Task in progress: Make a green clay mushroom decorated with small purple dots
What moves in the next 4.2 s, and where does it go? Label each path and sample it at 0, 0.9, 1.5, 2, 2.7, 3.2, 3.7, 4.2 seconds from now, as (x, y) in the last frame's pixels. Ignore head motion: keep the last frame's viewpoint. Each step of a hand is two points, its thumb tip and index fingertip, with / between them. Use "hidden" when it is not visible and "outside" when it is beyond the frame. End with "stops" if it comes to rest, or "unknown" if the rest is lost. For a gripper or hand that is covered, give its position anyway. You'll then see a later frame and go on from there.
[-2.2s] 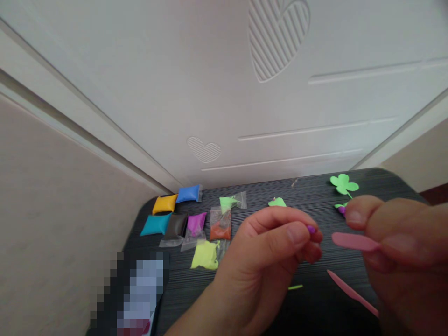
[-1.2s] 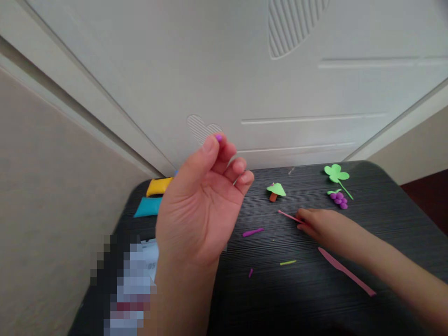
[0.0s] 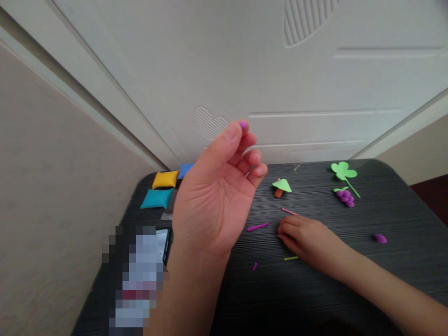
small purple clay ball: (243, 125) (259, 131) (357, 179) (359, 180) hidden hidden hidden hidden
tiny yellow-green clay piece: hidden (288, 215) (406, 165) (377, 174) (357, 177) stops
left hand: (235, 128)/(244, 126) (252, 135)/(261, 133) (354, 180)/(355, 179) (355, 177)/(360, 183) (345, 171)/(356, 183) (351, 172)/(358, 178) (348, 175)/(356, 178) (347, 177)/(358, 179)
right hand: (284, 236)/(282, 240) (294, 221)/(290, 223) (386, 177)/(398, 165) (368, 189)/(374, 175) (347, 189)/(354, 174) (347, 192)/(359, 174) (350, 189)/(356, 171) (351, 191)/(357, 179)

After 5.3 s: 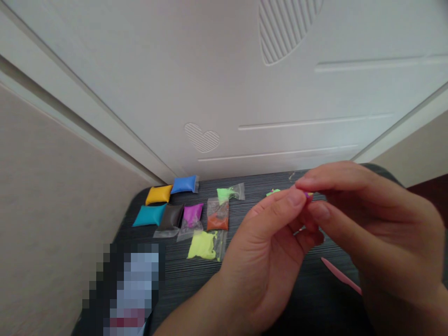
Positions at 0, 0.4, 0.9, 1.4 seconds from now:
small purple clay ball: (307, 196) (309, 196) (347, 196) (322, 204)
tiny yellow-green clay piece: (310, 194) (315, 196) (353, 192) (328, 203)
left hand: (293, 196)/(314, 191) (295, 194)/(314, 193) (307, 197)/(323, 204) (317, 205)/(325, 209)
right hand: (312, 212)/(309, 191) (313, 209)/(309, 197) (345, 203)/(341, 195) (321, 214)/(318, 204)

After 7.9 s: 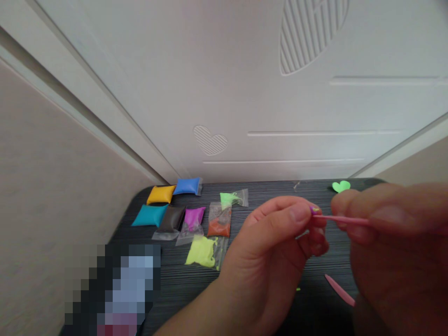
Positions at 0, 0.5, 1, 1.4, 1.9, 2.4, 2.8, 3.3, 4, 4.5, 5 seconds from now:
small purple clay ball: (312, 211) (312, 210) (319, 210) (305, 200) (294, 191) (287, 188) (286, 189) (284, 188) hidden hidden hidden
tiny yellow-green clay piece: (316, 210) (315, 207) (323, 209) (308, 199) (297, 191) (289, 189) (288, 188) (285, 186) (276, 181) (271, 180) (299, 197)
thin pink sculpting tool: hidden hidden hidden hidden hidden hidden (370, 185) (372, 185) (429, 135) (306, 241) (312, 243)
left hand: (305, 208)/(314, 215) (307, 208)/(319, 216) (311, 205)/(326, 214) (298, 198)/(310, 205) (287, 190)/(301, 193) (280, 188)/(293, 189) (281, 186)/(291, 188) (278, 187)/(288, 188) (270, 185)/(281, 185) (264, 184)/(274, 182) (288, 195)/(305, 200)

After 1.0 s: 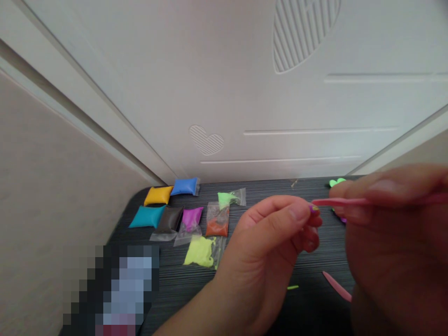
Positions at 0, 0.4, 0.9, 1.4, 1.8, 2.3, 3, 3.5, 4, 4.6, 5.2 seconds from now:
small purple clay ball: (311, 209) (299, 198) (288, 190) (281, 188) (280, 188) (278, 187) hidden hidden hidden (316, 209) (316, 208)
tiny yellow-green clay piece: (316, 208) (302, 198) (291, 190) (283, 188) (282, 187) (280, 185) (270, 180) (264, 179) (292, 196) (319, 211) (320, 210)
thin pink sculpting tool: hidden hidden hidden hidden hidden (361, 183) (421, 131) (304, 239) (311, 241) stops
left hand: (304, 204)/(318, 213) (292, 197)/(303, 204) (281, 189)/(295, 192) (275, 187)/(287, 188) (275, 186)/(285, 187) (273, 186)/(283, 187) (265, 185)/(275, 184) (257, 184)/(267, 181) (282, 194)/(298, 199) (305, 209)/(319, 211) (306, 208)/(319, 207)

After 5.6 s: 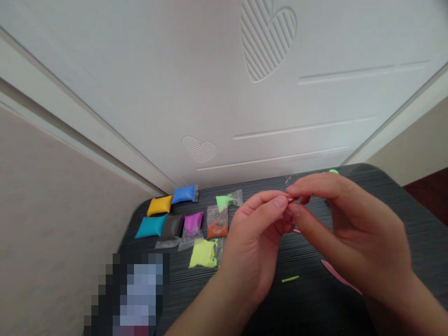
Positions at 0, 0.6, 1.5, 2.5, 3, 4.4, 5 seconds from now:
small purple clay ball: (289, 200) (290, 200) (326, 170) (301, 185) (303, 182) (308, 186) (310, 191)
tiny yellow-green clay piece: (292, 199) (293, 200) hidden (303, 187) (304, 183) (309, 187) (312, 192)
green clay mushroom with brown stem: hidden hidden (274, 201) (283, 183) (287, 178) (292, 180) (293, 183)
left hand: (283, 200)/(290, 198) (283, 199)/(291, 200) (276, 213)/(269, 213) (280, 200)/(273, 197) (282, 202)/(277, 192) (291, 198)/(287, 185) (292, 199)/(287, 185)
right hand: (295, 211)/(291, 200) (296, 214)/(291, 204) (330, 179)/(327, 170) (306, 196)/(299, 185) (308, 193)/(303, 183) (316, 200)/(311, 184) (313, 200)/(311, 189)

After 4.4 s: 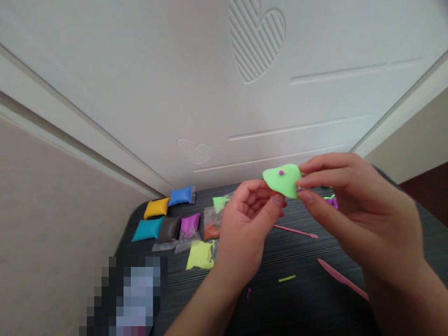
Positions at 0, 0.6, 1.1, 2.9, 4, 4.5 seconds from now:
small purple clay ball: (298, 187) (300, 192) (308, 249) (308, 249) (308, 249) hidden
tiny yellow-green clay piece: (300, 188) (302, 193) (310, 250) hidden hidden hidden
green clay mushroom with brown stem: (283, 181) (283, 183) (281, 178) (266, 185) outside hidden
left hand: (282, 199)/(279, 186) (283, 200)/(278, 186) (277, 193)/(275, 183) (257, 207)/(268, 207) outside unknown
right hand: (306, 201)/(300, 185) (303, 201)/(300, 190) (305, 191)/(301, 182) unknown

